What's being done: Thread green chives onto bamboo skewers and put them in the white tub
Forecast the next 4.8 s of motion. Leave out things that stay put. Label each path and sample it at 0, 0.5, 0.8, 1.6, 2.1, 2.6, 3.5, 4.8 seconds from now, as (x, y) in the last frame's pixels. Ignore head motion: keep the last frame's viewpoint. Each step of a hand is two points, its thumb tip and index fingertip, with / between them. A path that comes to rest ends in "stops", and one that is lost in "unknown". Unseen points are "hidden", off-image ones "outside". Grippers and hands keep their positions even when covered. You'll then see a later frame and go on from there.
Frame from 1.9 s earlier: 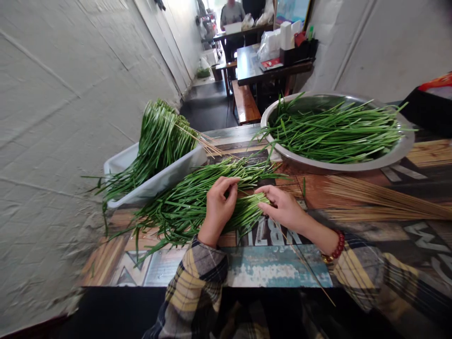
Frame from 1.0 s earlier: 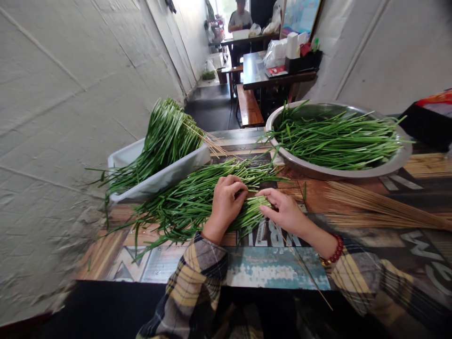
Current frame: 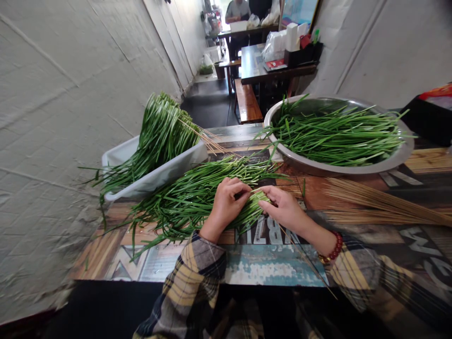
bunch of green chives: (249, 211) (249, 211) (249, 211) (250, 210) (251, 210) (250, 205) (186, 257) (195, 242)
bamboo skewer: (298, 247) (299, 245) (300, 245) (300, 245) (299, 245) (295, 240) (330, 260) (242, 149)
left hand: (251, 192)/(252, 195) (250, 193)/(253, 196) (250, 193)/(253, 197) (248, 192)/(253, 196) (250, 192)/(254, 196) (250, 192)/(251, 195) (213, 196)/(225, 185) (209, 156)/(208, 143)
right hand: (260, 203)/(254, 194) (259, 202)/(255, 195) (260, 202)/(254, 194) (261, 201)/(255, 187) (260, 202)/(256, 190) (257, 198)/(254, 189) (222, 183)/(188, 161) (247, 159)/(238, 169)

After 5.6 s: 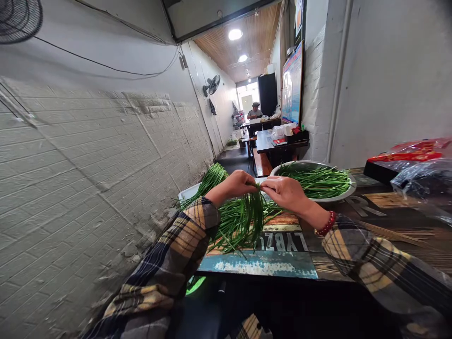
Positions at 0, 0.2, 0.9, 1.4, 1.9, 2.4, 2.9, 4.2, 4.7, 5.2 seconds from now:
bunch of green chives: (253, 211) (254, 211) (257, 210) (256, 207) (252, 204) (253, 206) (255, 207) (247, 182) (262, 173) (264, 192)
bamboo skewer: (262, 186) (263, 187) (264, 188) (268, 184) (266, 181) (267, 183) (268, 185) (284, 197) (301, 190) (302, 224)
left hand: (256, 191)/(255, 195) (257, 192)/(258, 192) (249, 193)/(246, 195) (252, 186)/(253, 182) (258, 181)/(259, 188) (257, 183)/(258, 190) (261, 185)/(262, 192) (235, 196)/(226, 181) (227, 258)/(237, 251) (217, 239)/(224, 237)
right hand: (262, 188)/(261, 193) (264, 188)/(263, 192) (265, 189)/(264, 193) (268, 185)/(267, 191) (267, 185)/(263, 187) (268, 186)/(268, 192) (267, 187)/(270, 195) (264, 160)/(265, 163) (290, 154)/(287, 153) (291, 181)/(289, 183)

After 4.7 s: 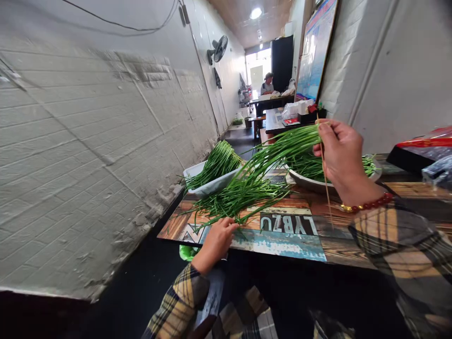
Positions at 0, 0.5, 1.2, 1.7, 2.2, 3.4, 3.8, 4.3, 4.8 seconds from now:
bunch of green chives: (279, 151) (278, 172) (273, 213) (272, 217) (268, 208) (275, 204) stops
bamboo skewer: (325, 171) (319, 209) (308, 247) (302, 252) (296, 240) (296, 233) (299, 230) (295, 223) (299, 223)
left hand: (233, 236)/(243, 230) (222, 218)/(229, 215) (271, 213)/(269, 197) (266, 227)/(268, 213) (268, 214)/(267, 197) (274, 194)/(275, 196) (271, 193)/(273, 195) (276, 190)/(279, 191) (275, 191)/(277, 191)
right hand: (318, 127)/(314, 126) (312, 161)/(309, 163) (288, 206)/(287, 207) (284, 209)/(284, 211) (279, 201)/(279, 203) (281, 199)/(282, 199) (281, 197)/(280, 197) (281, 194)/(278, 193) (281, 196)/(278, 194)

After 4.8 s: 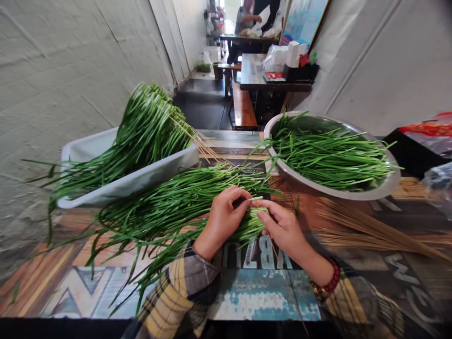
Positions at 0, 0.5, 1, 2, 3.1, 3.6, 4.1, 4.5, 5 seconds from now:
bunch of green chives: (249, 226) (248, 227) (248, 226) (247, 227) (239, 227) (241, 226) (246, 228) stops
bamboo skewer: (288, 273) (292, 265) (293, 264) (293, 264) (292, 271) (292, 269) stops
left hand: (248, 201)/(252, 203) (248, 199)/(253, 202) (248, 199)/(251, 204) (247, 202)/(251, 206) (232, 191)/(236, 193) (241, 194)/(241, 199) (249, 200)/(252, 204) stops

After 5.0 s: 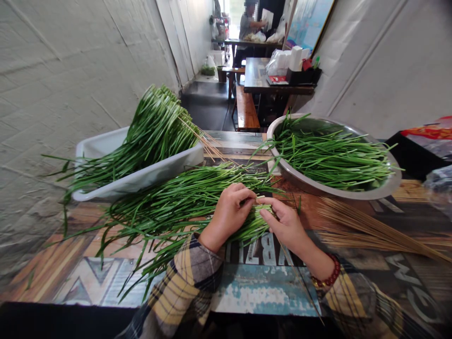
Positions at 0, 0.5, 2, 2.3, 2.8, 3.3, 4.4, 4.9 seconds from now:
left hand: (254, 199)/(257, 203) (251, 199)/(255, 202) (247, 198)/(251, 198) (244, 194)/(248, 196) (248, 197)/(249, 201) (250, 199)/(254, 202) (252, 200)/(256, 205) (252, 201)/(256, 206)

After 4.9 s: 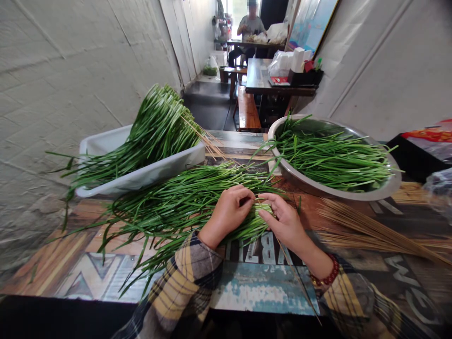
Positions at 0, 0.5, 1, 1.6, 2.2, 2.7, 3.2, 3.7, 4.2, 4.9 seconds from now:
left hand: (252, 200)/(256, 205) (250, 198)/(257, 198) (253, 199)/(257, 193) (255, 198)/(259, 188) (256, 199)/(255, 200) (250, 190)/(251, 191) (230, 176)/(233, 176) (253, 193)/(252, 198) (254, 195)/(256, 199) (251, 198)/(255, 201)

